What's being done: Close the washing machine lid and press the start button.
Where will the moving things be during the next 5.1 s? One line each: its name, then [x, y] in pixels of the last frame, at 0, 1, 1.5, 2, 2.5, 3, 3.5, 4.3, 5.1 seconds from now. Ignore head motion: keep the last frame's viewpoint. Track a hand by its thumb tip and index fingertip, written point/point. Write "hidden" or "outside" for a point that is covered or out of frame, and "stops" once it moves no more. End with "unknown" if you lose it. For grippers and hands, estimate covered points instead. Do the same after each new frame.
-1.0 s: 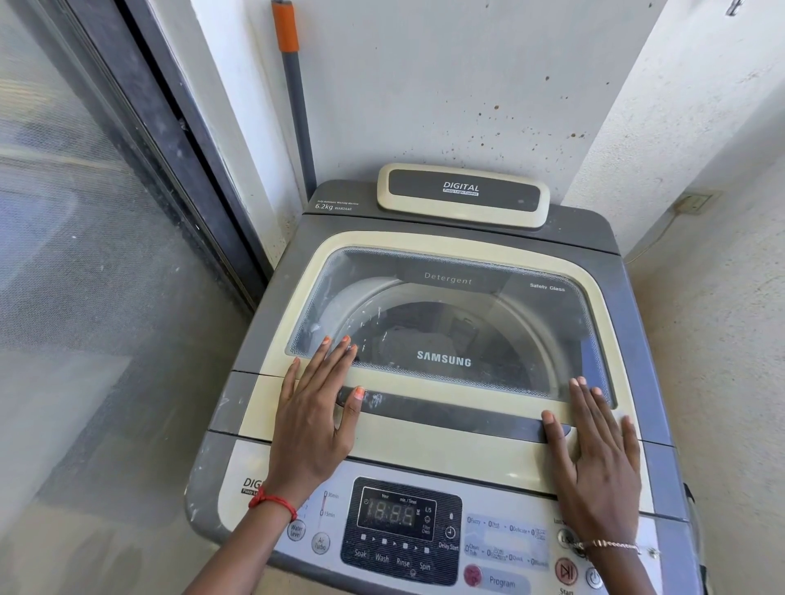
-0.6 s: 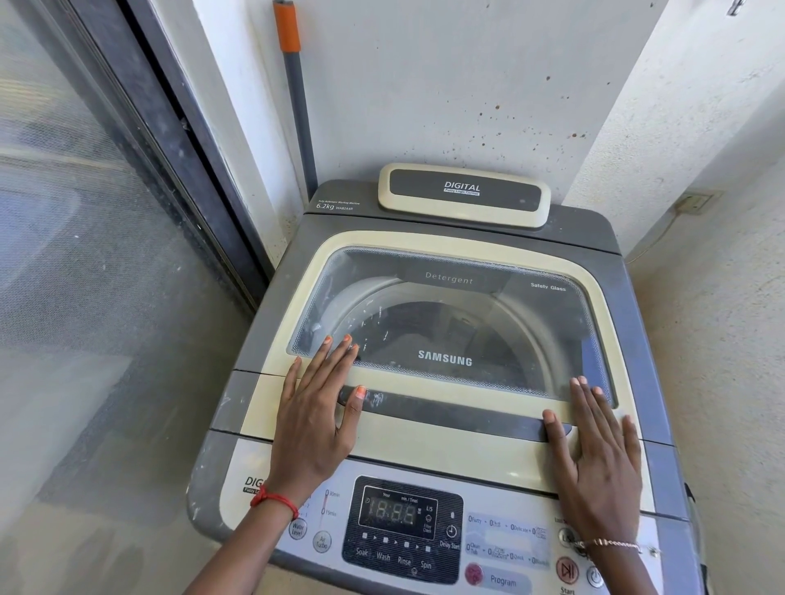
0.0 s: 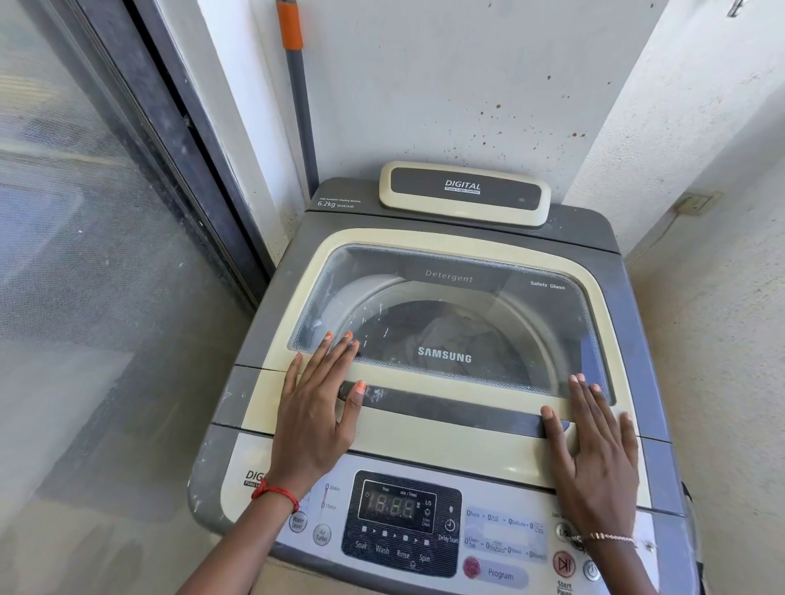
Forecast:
left hand: [360, 380]/[359, 339] [361, 379]/[358, 337] [360, 379]/[357, 336] [360, 379]/[357, 338] [361, 381]/[356, 337] [358, 381]/[355, 338] [359, 383]/[354, 338] [359, 382]/[352, 336] [369, 426]/[342, 369]
right hand: [549, 413]/[572, 376] [550, 415]/[575, 375] [550, 414]/[575, 375] [550, 414]/[574, 375] [551, 414]/[577, 375] [552, 416]/[577, 375] [553, 419]/[575, 376] [554, 417]/[576, 377] [533, 504]/[584, 428]

